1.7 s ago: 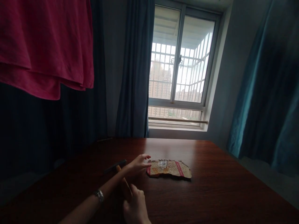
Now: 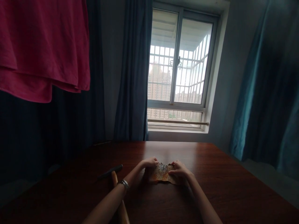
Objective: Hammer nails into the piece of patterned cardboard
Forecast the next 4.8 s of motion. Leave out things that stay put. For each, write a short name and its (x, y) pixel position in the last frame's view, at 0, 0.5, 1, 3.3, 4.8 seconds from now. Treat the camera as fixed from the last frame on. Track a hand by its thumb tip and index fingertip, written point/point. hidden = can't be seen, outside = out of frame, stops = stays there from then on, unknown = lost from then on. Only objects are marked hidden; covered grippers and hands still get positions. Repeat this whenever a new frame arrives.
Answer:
patterned cardboard piece: (165, 174) (166, 174) (166, 174) (229, 174) (212, 168)
bunch of steel nails: (163, 167) (163, 167) (163, 167) (226, 166) hidden
right hand: (170, 173)/(171, 166) (172, 171)/(172, 164) (172, 171)/(172, 163) (235, 169)/(237, 164) (210, 170)/(215, 170)

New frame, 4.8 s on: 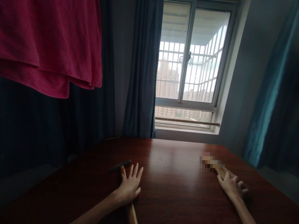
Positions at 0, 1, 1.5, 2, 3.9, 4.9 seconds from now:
patterned cardboard piece: (223, 173) (150, 157) (151, 159) stops
bunch of steel nails: hidden (149, 153) (148, 154) (148, 156) (145, 173) (145, 173)
left hand: (139, 189)/(143, 168) (115, 174)/(120, 164) (143, 156)/(143, 150) (146, 157)/(147, 156) (137, 175)/(133, 173) (146, 156)/(148, 155)
right hand: (221, 174)/(226, 175) (153, 164)/(156, 158) (156, 157)/(156, 162) (156, 154)/(154, 154) (145, 174)/(148, 171) (154, 156)/(151, 157)

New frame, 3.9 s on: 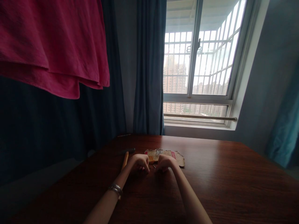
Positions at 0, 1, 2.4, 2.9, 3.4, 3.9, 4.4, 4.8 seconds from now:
left hand: (149, 172)/(145, 169) (157, 153)/(158, 152) (153, 168)/(151, 169) (155, 157)/(154, 158) (156, 154)/(157, 150) (158, 153)/(158, 153) stops
right hand: (157, 171)/(160, 169) (164, 153)/(162, 154) (159, 168)/(160, 167) (158, 162)/(160, 163) (162, 153)/(159, 150) (163, 154)/(160, 153) stops

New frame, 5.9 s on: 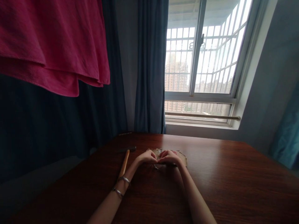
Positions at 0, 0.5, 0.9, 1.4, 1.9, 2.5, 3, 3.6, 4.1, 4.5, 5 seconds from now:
bunch of steel nails: (157, 168) (157, 168) (157, 168) (157, 168) (157, 168) (157, 168) (157, 168) (144, 167) stops
left hand: (157, 162)/(156, 163) (156, 168)/(155, 166) (158, 155)/(157, 155) (160, 153)/(160, 152) (159, 152)/(160, 152) (159, 151)/(159, 151) (154, 145)/(155, 146) (144, 172)/(142, 174) (145, 160)/(144, 157) (154, 162)/(158, 147) (154, 161)/(161, 147)
right hand: (160, 161)/(161, 161) (159, 165)/(161, 164) (163, 152)/(163, 155) (163, 153)/(160, 153) (162, 152)/(161, 154) (161, 150)/(160, 151) (159, 156)/(161, 157) (148, 172)/(148, 172) (164, 157)/(162, 150) (164, 161)/(166, 151) (163, 163)/(165, 146)

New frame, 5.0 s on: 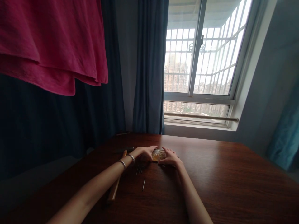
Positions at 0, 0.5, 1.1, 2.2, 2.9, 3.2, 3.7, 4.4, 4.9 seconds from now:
patterned cardboard piece: (161, 156) (157, 157) (156, 157) (190, 173) (188, 170) (187, 170) (191, 171) stops
single steel nail: (144, 184) (144, 184) (144, 184) (144, 184) (144, 184) (144, 184) (144, 184) (149, 185) (172, 156)
left hand: (151, 162)/(158, 148) (157, 149)/(155, 150) (157, 150)/(154, 152) (188, 163)/(182, 165) (181, 161)/(183, 159) (175, 159)/(179, 156) (153, 160)/(153, 160) (146, 181)/(146, 184) (172, 157)/(172, 157)
right hand: (160, 164)/(162, 147) (159, 165)/(161, 151) (159, 165)/(161, 150) (194, 166)/(192, 163) (192, 165)/(192, 161) (192, 164)/(193, 160) (217, 157)/(212, 158) (214, 158)/(211, 159) (212, 159)/(210, 161)

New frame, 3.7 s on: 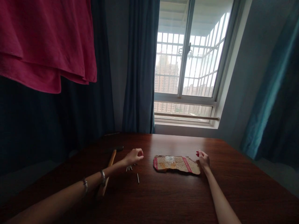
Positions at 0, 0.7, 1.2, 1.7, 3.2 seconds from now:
single steel nail: (138, 178) (139, 179) (160, 152) (166, 154) hidden
left hand: (143, 157)/(143, 157) (135, 176)/(136, 179) (161, 153)/(161, 153) (166, 154)/(167, 155) unknown
right hand: (200, 150)/(196, 152) (198, 152)/(195, 154) (196, 153)/(194, 155) (195, 154)/(193, 155) (132, 168)/(131, 160)

